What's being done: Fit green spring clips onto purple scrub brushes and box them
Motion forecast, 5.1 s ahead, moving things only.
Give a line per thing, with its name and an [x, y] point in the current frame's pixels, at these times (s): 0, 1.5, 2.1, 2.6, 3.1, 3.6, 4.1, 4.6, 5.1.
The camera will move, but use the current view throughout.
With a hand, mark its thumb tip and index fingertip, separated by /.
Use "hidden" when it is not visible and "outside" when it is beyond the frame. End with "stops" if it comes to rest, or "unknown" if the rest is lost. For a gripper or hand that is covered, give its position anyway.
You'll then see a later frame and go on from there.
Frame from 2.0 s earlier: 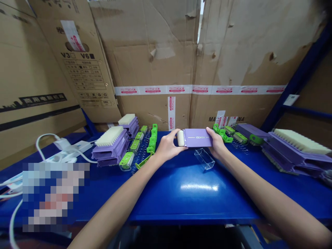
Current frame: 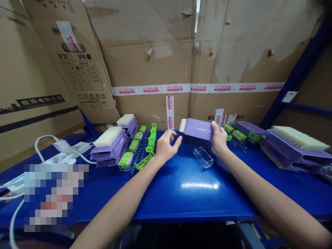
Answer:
purple scrub brush: [199, 129] [193, 136] [192, 138] [190, 138] [190, 137] [189, 141] [193, 142] [195, 144] [236, 111]
small green brush insert: [183, 125] [177, 135] [174, 137] [177, 134] [178, 138] [183, 148] [180, 145] [178, 141] hidden
clear plastic cap: [203, 157] [168, 134] [173, 137] [176, 134] [178, 138] [183, 148] [179, 145] [177, 141] hidden
left hand: [181, 139]/[178, 136] [171, 134]/[164, 129] [182, 141]/[171, 128] [183, 140]/[173, 125] [183, 143]/[178, 134] [178, 146]/[185, 137] [178, 147]/[184, 139] [181, 145]/[182, 131] [184, 155]/[182, 152]
right hand: [212, 122]/[211, 128] [204, 126]/[204, 131] [203, 129]/[203, 132] [202, 129]/[201, 126] [199, 130]/[197, 128] [197, 133]/[197, 128] [199, 136]/[195, 129] [203, 152]/[190, 132] [231, 114]/[240, 101]

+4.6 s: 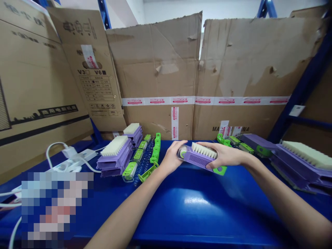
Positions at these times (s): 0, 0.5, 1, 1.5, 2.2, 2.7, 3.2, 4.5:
purple scrub brush: [201, 157] [243, 124] [253, 131] [257, 133] [266, 137] stops
purple scrub brush: [306, 161] [306, 161] [306, 161] [306, 161] [306, 161] [293, 148] [281, 135] [190, 150]
left hand: [186, 156]/[187, 142] [189, 167]/[187, 163] [190, 168]/[187, 164] [190, 168]/[187, 163] [190, 168]/[187, 164] [190, 167]/[187, 164] [190, 167]/[188, 162] [185, 152]/[184, 144]
right hand: [210, 166]/[195, 144] [237, 126]/[246, 113] [249, 134]/[256, 124] [254, 135]/[263, 125] [250, 121]/[265, 113] unknown

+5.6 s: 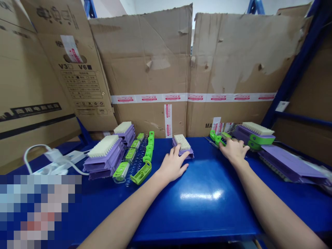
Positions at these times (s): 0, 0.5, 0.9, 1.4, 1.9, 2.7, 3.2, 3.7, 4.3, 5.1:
purple scrub brush: [182, 146] [182, 146] [183, 146] [179, 147] [177, 148] [188, 149] [181, 151] [178, 151] stops
green end clip: [221, 140] [221, 142] [218, 141] [206, 137] [205, 138] [204, 152] [194, 156] [191, 153] [190, 151] [192, 149]
left hand: [187, 165]/[189, 153] [187, 164]/[187, 151] [185, 164]/[187, 151] [169, 154]/[172, 140] [176, 156]/[169, 142] [186, 160]/[183, 141] [186, 164]/[181, 142] [184, 157]/[183, 142] [179, 155]/[180, 143] [184, 154]/[185, 141]
right hand: [221, 142]/[226, 141] [222, 147]/[224, 147] [225, 146]/[224, 146] [210, 141]/[209, 142] [210, 136]/[212, 129] [201, 138]/[197, 139] [195, 141]/[188, 143] [191, 143]/[188, 140] [190, 145]/[190, 139] [193, 146]/[190, 140]

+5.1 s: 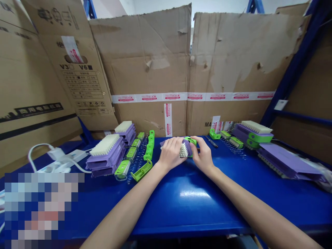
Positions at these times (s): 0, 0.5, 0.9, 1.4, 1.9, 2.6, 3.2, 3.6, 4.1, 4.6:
green end clip: [190, 146] [190, 146] [179, 134] [174, 139] [172, 142] hidden hidden [176, 136] [173, 138] hidden
left hand: [184, 152]/[184, 139] [184, 154]/[186, 139] [185, 143]/[174, 134] [183, 146]/[176, 140] [178, 144]/[166, 136] [185, 157]/[184, 145] [186, 158]/[183, 140] [187, 162]/[185, 143] [186, 162]/[184, 145] [185, 157]/[187, 141]
right hand: [192, 144]/[190, 138] [190, 143]/[187, 136] [186, 148]/[189, 131] [184, 149]/[186, 137] [185, 149]/[190, 137] [194, 141]/[191, 136] [188, 144]/[192, 135] [185, 149]/[183, 139] [184, 151]/[178, 144] [194, 141]/[197, 134]

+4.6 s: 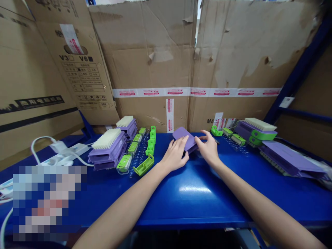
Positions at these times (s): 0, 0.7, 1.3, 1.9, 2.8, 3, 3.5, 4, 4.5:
small green brush insert: [239, 140] [239, 140] [237, 139] [237, 138] [200, 141] [200, 142] [200, 141] [200, 144] [200, 144]
left hand: [186, 152]/[189, 136] [187, 157]/[188, 140] [186, 156]/[185, 140] [187, 156]/[185, 140] [186, 156]/[186, 140] [187, 156]/[186, 140] [187, 157]/[186, 140] [186, 156]/[186, 140] [188, 157]/[193, 148]
right hand: [196, 137]/[199, 130] [218, 134]/[221, 131] [231, 137]/[234, 139] [236, 139]/[238, 137] [199, 143]/[199, 136] [199, 140]/[199, 137] [198, 140]/[196, 136] [203, 139]/[199, 135] [201, 141]/[197, 139]

